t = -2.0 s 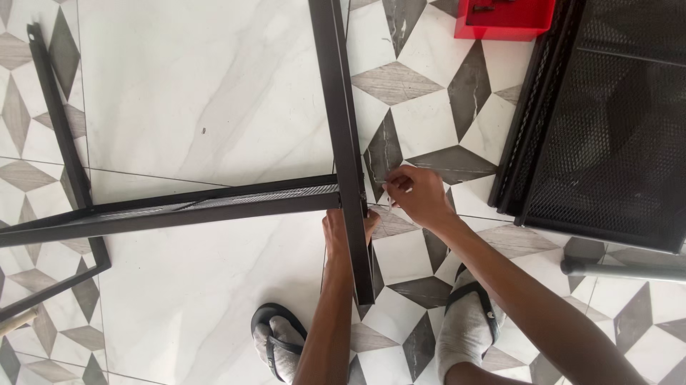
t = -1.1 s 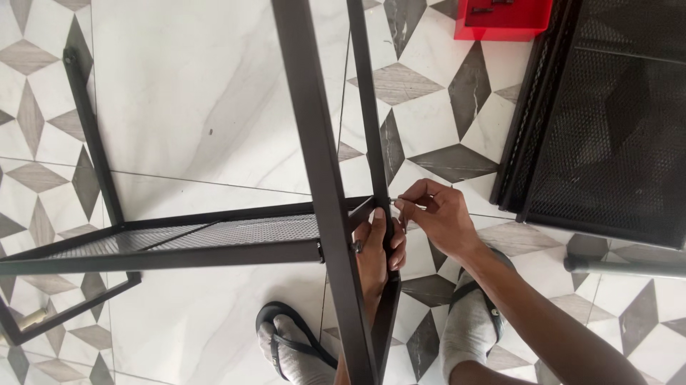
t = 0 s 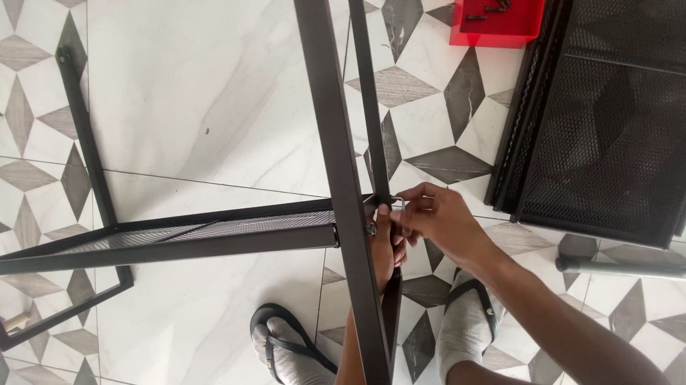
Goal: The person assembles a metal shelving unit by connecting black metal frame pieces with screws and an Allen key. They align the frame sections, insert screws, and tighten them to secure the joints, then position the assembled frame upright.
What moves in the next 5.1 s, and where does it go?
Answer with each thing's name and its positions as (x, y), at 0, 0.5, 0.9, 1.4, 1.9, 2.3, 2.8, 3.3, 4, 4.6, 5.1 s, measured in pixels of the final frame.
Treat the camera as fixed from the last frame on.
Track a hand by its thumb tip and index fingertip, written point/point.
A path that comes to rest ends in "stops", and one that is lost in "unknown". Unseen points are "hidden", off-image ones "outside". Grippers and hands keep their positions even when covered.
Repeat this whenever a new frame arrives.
silver Allen key: (402, 203) (407, 208) (409, 211) (413, 214) (410, 212) (407, 192) (408, 199) (408, 191) (409, 213) (408, 196) (410, 211)
black U-shaped metal side frame: (342, 182) (350, 184) (350, 185) (366, 187) (352, 186) (331, 185) (340, 185) (363, 186) (364, 189) (360, 189) (367, 187)
black mesh shelf with attached side frame: (188, 235) (191, 239) (194, 244) (196, 247) (198, 246) (191, 243) (190, 243) (198, 249) stops
left hand: (384, 206)/(397, 231) (390, 209)/(401, 237) (416, 229)/(409, 223) (418, 226)/(418, 224) (414, 222)/(412, 239) (412, 232)/(397, 198) (410, 229)/(400, 215) (412, 236)/(409, 225) (384, 225)/(403, 221) (389, 228)/(404, 229) (392, 233)/(405, 231)
right hand: (397, 215)/(399, 204) (398, 222)/(395, 199) (404, 229)/(383, 200) (411, 240)/(396, 200) (407, 234)/(387, 200) (417, 191)/(396, 177) (415, 198)/(402, 191) (403, 193)/(401, 170) (406, 233)/(407, 228) (416, 206)/(406, 201) (408, 218)/(404, 219)

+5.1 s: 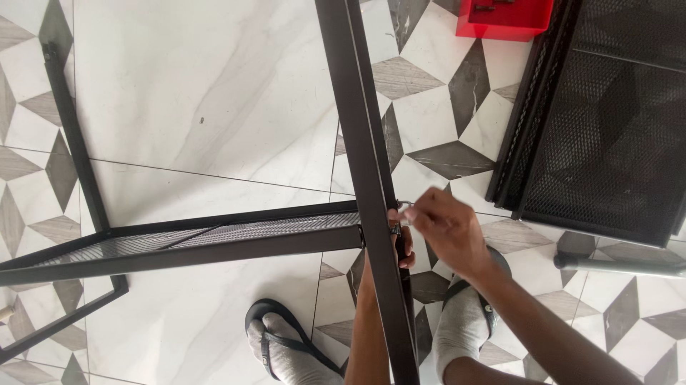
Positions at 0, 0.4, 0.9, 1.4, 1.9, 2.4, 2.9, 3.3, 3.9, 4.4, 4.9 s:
silver Allen key: (411, 206) (409, 209) (409, 198) (408, 199) (410, 209) (409, 192) (412, 210) (409, 194) (411, 212) (408, 188) (413, 210)
left hand: (391, 229)/(403, 226) (393, 214)/(402, 229) (391, 227)/(403, 227) (386, 224)/(398, 223) (393, 216)/(404, 225) (391, 219)/(400, 220) (394, 220)/(405, 226) (391, 223)/(400, 220) (402, 238)/(405, 225) (383, 227)/(395, 229) (387, 223)/(400, 221)
right hand: (408, 214)/(404, 215) (415, 212)/(408, 216) (413, 193)/(406, 207) (414, 202)/(414, 216) (415, 209)/(408, 218) (417, 192)/(406, 196) (418, 225)/(410, 227) (415, 198)/(405, 199) (420, 226)/(408, 229) (414, 177)/(403, 182) (418, 221)/(408, 228)

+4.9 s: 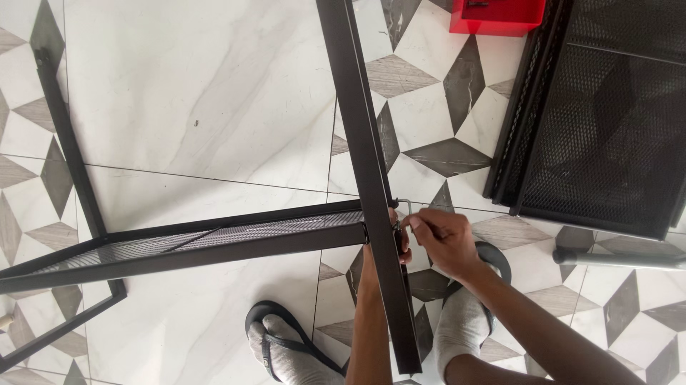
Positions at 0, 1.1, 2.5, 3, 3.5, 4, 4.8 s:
silver Allen key: (409, 209) (405, 198) (404, 192) (412, 204) (405, 192) (406, 199) (438, 169)
black U-shaped metal side frame: (368, 182) (365, 183) (358, 183) (355, 176) (358, 174) (359, 175) (346, 161)
black screw: (394, 203) (394, 205) (393, 202) (396, 198) (393, 199) (394, 199) (424, 170)
left hand: (384, 223)/(397, 220) (381, 223)/(396, 220) (379, 227)/(392, 226) (395, 207)/(399, 229) (391, 206)/(394, 229) (392, 206)/(394, 232) (381, 207)/(385, 200)
right hand: (414, 219)/(405, 227) (398, 176)/(392, 172) (406, 181)/(397, 186) (419, 207)/(409, 214) (407, 198)/(410, 193) (407, 205)/(399, 194) (433, 173)/(432, 168)

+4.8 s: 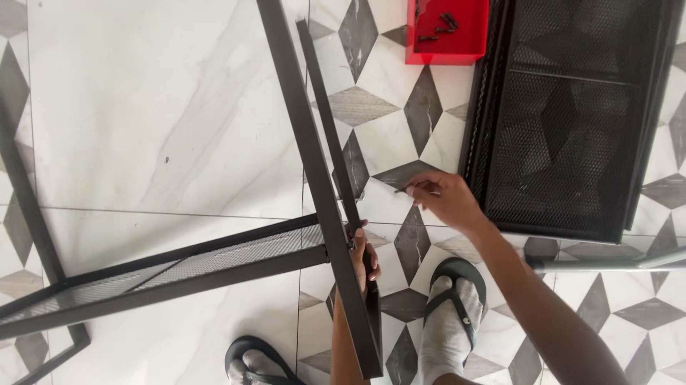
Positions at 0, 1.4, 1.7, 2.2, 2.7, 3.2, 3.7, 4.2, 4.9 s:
silver Allen key: (413, 189) (409, 197) (410, 196) (404, 201) (386, 236) (378, 221) (380, 221) (377, 207) (388, 239)
black U-shaped metal side frame: (322, 187) (331, 167) (339, 163) (339, 163) (339, 156) (338, 155) (339, 153) (339, 154) (344, 151)
black mesh shelf with attached side frame: (159, 276) (159, 270) (161, 267) (161, 267) (148, 267) (141, 270) (139, 268) (139, 269) (133, 272)
black screw: (350, 245) (350, 245) (350, 245) (350, 245) (354, 249) (352, 246) (348, 254) (336, 278) (342, 284)
left hand: (361, 229)/(366, 222) (360, 229)/(364, 231) (345, 235)/(352, 250) (334, 284)/(350, 293) (348, 210)/(333, 194) (353, 208)/(331, 202) stops
right hand: (408, 193)/(407, 188) (405, 196)/(410, 191) (409, 198)/(398, 190) (410, 206)/(404, 196) (382, 226)/(376, 224) (380, 225)/(378, 226) (380, 230)/(368, 219) (388, 216)/(383, 198) (383, 240)/(375, 218)

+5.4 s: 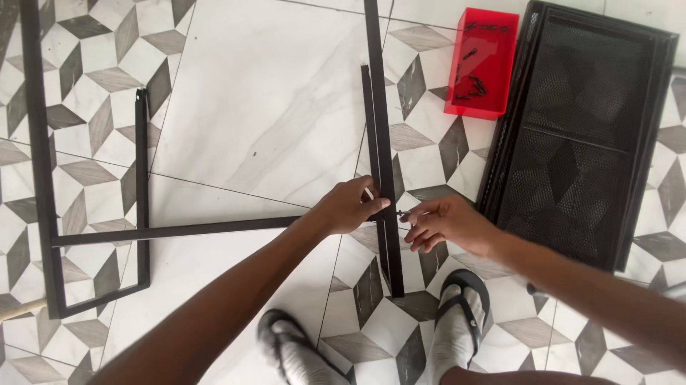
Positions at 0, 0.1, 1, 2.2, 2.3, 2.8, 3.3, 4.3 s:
silver Allen key: (411, 216) (412, 218) (411, 212) (407, 213) (405, 201) (410, 217) (412, 226) (410, 199)
left hand: (391, 202)/(378, 200) (393, 208)/(379, 202) (392, 211)/(380, 214) (396, 220)/(389, 215) (397, 219)/(388, 213) (395, 218)/(386, 212) (395, 216)/(385, 211) (395, 214)/(376, 202)
right hand: (413, 218)/(405, 221) (415, 204)/(408, 222) (413, 214)/(404, 209) (408, 210)/(402, 208) (408, 210)/(403, 199) (411, 225)/(404, 218) (412, 228)/(409, 214) (407, 215)/(406, 206)

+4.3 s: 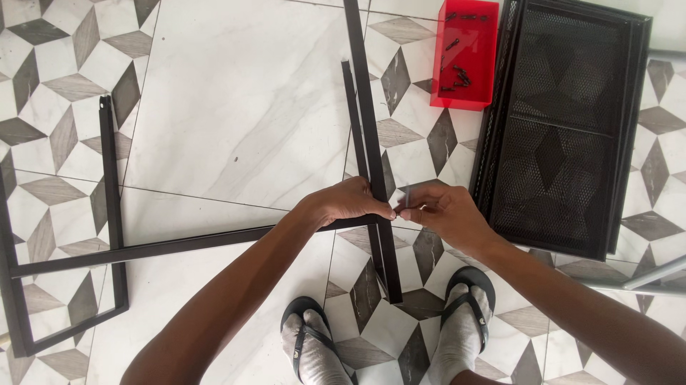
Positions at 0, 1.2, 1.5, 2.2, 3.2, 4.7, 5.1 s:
silver Allen key: (407, 200) (405, 230) (420, 217) (438, 185) (438, 171) hidden hidden
black U-shaped metal side frame: (372, 148) (368, 146) (367, 144) (359, 137) (371, 127) (517, 153) (511, 157)
black screw: (397, 215) (396, 215) (400, 210) (424, 165) hidden hidden hidden
left hand: (393, 215)/(371, 204) (390, 216)/(375, 210) (389, 217)/(381, 210) (372, 172)/(353, 143) (385, 171)/(368, 146) (330, 195)/(332, 200) (222, 179)/(229, 173)
right hand: (406, 216)/(403, 206) (397, 225)/(390, 214) (414, 216)/(408, 206) (437, 171)/(429, 172) (427, 157)/(413, 162) (505, 196)/(494, 206) (481, 194)/(481, 190)

